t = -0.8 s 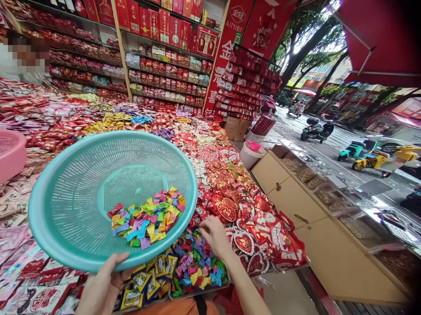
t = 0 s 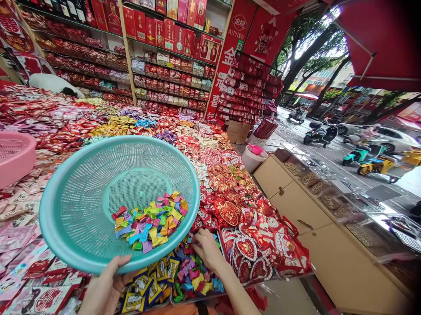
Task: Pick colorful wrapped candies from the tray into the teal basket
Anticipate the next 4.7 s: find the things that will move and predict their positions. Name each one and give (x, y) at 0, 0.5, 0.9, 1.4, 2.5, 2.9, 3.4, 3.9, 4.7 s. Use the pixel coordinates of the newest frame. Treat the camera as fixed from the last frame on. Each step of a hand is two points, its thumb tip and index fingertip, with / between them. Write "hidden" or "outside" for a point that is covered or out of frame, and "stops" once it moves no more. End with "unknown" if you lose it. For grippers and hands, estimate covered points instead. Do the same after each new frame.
teal plastic basket: (120, 204) (132, 205) (144, 209) (126, 203) (114, 204) (115, 205) (123, 206) (116, 204) (112, 205)
yellow wrapped candy: hidden (204, 206) (188, 200) hidden hidden hidden hidden hidden hidden
red wrapped candy: hidden hidden hidden hidden hidden (190, 243) (184, 205) hidden hidden
left hand: (131, 260)/(126, 254) (138, 255)/(135, 257) (141, 258)/(139, 261) (135, 257)/(129, 256) (129, 262)/(121, 256) (126, 263)/(120, 258) (133, 260)/(129, 256) (129, 263)/(122, 257) (127, 262)/(120, 255)
right hand: (195, 244)/(192, 246) (206, 208)/(204, 211) (189, 203)/(186, 205) (201, 214)/(198, 215) (187, 251)/(182, 250) (193, 244)/(190, 246) (188, 207)/(186, 210) (194, 210)/(191, 208) (179, 253)/(178, 253)

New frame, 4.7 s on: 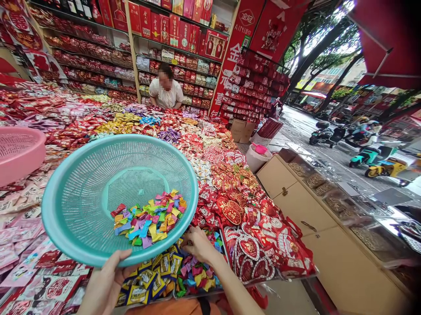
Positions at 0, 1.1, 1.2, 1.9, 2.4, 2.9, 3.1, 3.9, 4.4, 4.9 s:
teal plastic basket: (120, 199) (142, 203) (141, 204) (125, 200) stops
left hand: (135, 255)/(127, 248) (144, 253)/(141, 255) (145, 255)/(140, 254) (138, 255)/(128, 250) (138, 257)/(129, 249) (137, 258)/(130, 249) (136, 260)/(129, 249) (136, 259)/(130, 250) (136, 257)/(128, 250) (138, 254)/(129, 250)
right hand: (183, 249)/(181, 248) (186, 203)/(184, 206) (189, 203)/(186, 205) (209, 245)/(206, 244) (204, 254)/(198, 245) (205, 254)/(201, 245) (204, 254)/(202, 244) (204, 252)/(204, 245) (210, 250)/(208, 248) (213, 260)/(213, 254)

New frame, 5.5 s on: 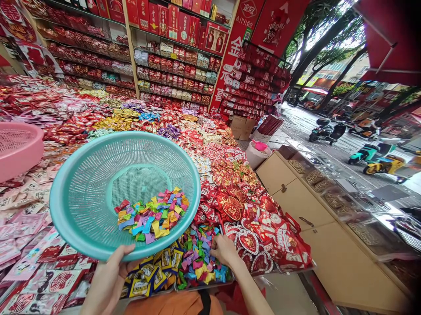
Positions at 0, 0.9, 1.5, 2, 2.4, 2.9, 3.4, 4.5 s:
teal plastic basket: (125, 196) (143, 200) (135, 198) (127, 197) (128, 196) (133, 196) (136, 198) (130, 196)
purple wrapped candy: (214, 244) (183, 211) hidden hidden hidden hidden hidden hidden
left hand: (139, 248)/(131, 243) (147, 247)/(143, 249) (145, 246)/(138, 246) (141, 247)/(133, 243) (139, 251)/(133, 244) (143, 249)/(136, 245) (145, 249)/(137, 246) (140, 249)/(135, 242)
right hand: (214, 252)/(213, 251) (186, 208)/(186, 211) (198, 209)/(198, 213) (201, 262)/(199, 249) (202, 260)/(200, 251) (201, 220)/(202, 217) (200, 212)/(201, 205) (203, 244)/(199, 244)

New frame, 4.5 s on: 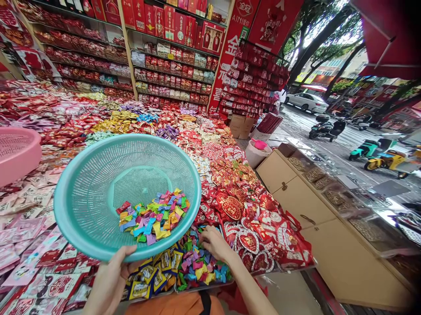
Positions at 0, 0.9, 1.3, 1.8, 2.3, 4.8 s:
teal plastic basket: (128, 198) (146, 200) (143, 199) (142, 197) stops
green wrapped candy: (200, 240) (184, 203) hidden hidden hidden hidden
left hand: (139, 251)/(134, 245) (149, 247)/(144, 249) (148, 248)/(143, 248) (148, 244)/(143, 245) (148, 249)/(143, 245) (129, 235)/(128, 226)
right hand: (204, 244)/(199, 245) (188, 205)/(185, 204) (208, 204)/(205, 199) (214, 237)/(209, 236) (216, 238)/(213, 237) (224, 246)/(216, 241)

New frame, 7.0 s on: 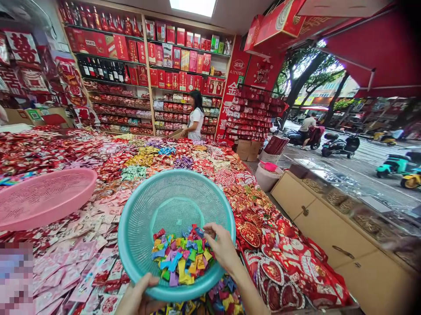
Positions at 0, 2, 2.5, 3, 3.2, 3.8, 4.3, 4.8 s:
teal plastic basket: (177, 234) hidden hidden hidden (166, 230) (166, 230) (180, 229) (173, 225)
blue wrapped candy: hidden hidden hidden hidden (238, 261) (245, 254) (207, 221) hidden
right hand: (206, 233)/(202, 231) (244, 274)/(238, 269) (242, 272)/(238, 270) (245, 274)/(239, 272) (244, 273)/(239, 273) (248, 253)/(250, 259) (211, 221)/(211, 225) (234, 225)/(231, 225)

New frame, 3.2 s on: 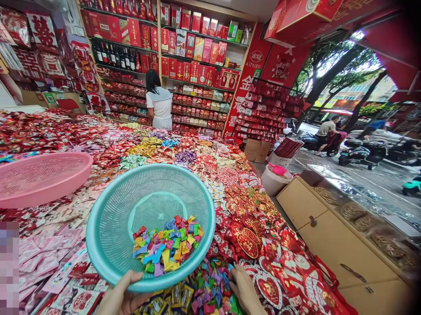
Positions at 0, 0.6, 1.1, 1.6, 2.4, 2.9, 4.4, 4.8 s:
teal plastic basket: (151, 227) (151, 227) (167, 229) (159, 223) (157, 225) (160, 225) (153, 224) (153, 226)
blue wrapped candy: (230, 268) (238, 264) (199, 223) hidden hidden hidden hidden hidden
purple wrapped candy: hidden hidden hidden hidden (229, 277) (234, 248) hidden hidden
left hand: (142, 271)/(140, 270) (142, 273)/(140, 273) (154, 274)/(150, 275) (149, 273)/(147, 273) (148, 269)/(147, 273) (151, 276)/(148, 272) (147, 271)/(143, 272) (146, 273)/(142, 275)
right hand: (235, 282)/(230, 281) (242, 264)/(243, 270) (203, 224)/(203, 228) (229, 231)/(225, 230) (232, 281)/(228, 284) (238, 245)/(235, 251) (228, 272)/(224, 273) (226, 266)/(222, 267)

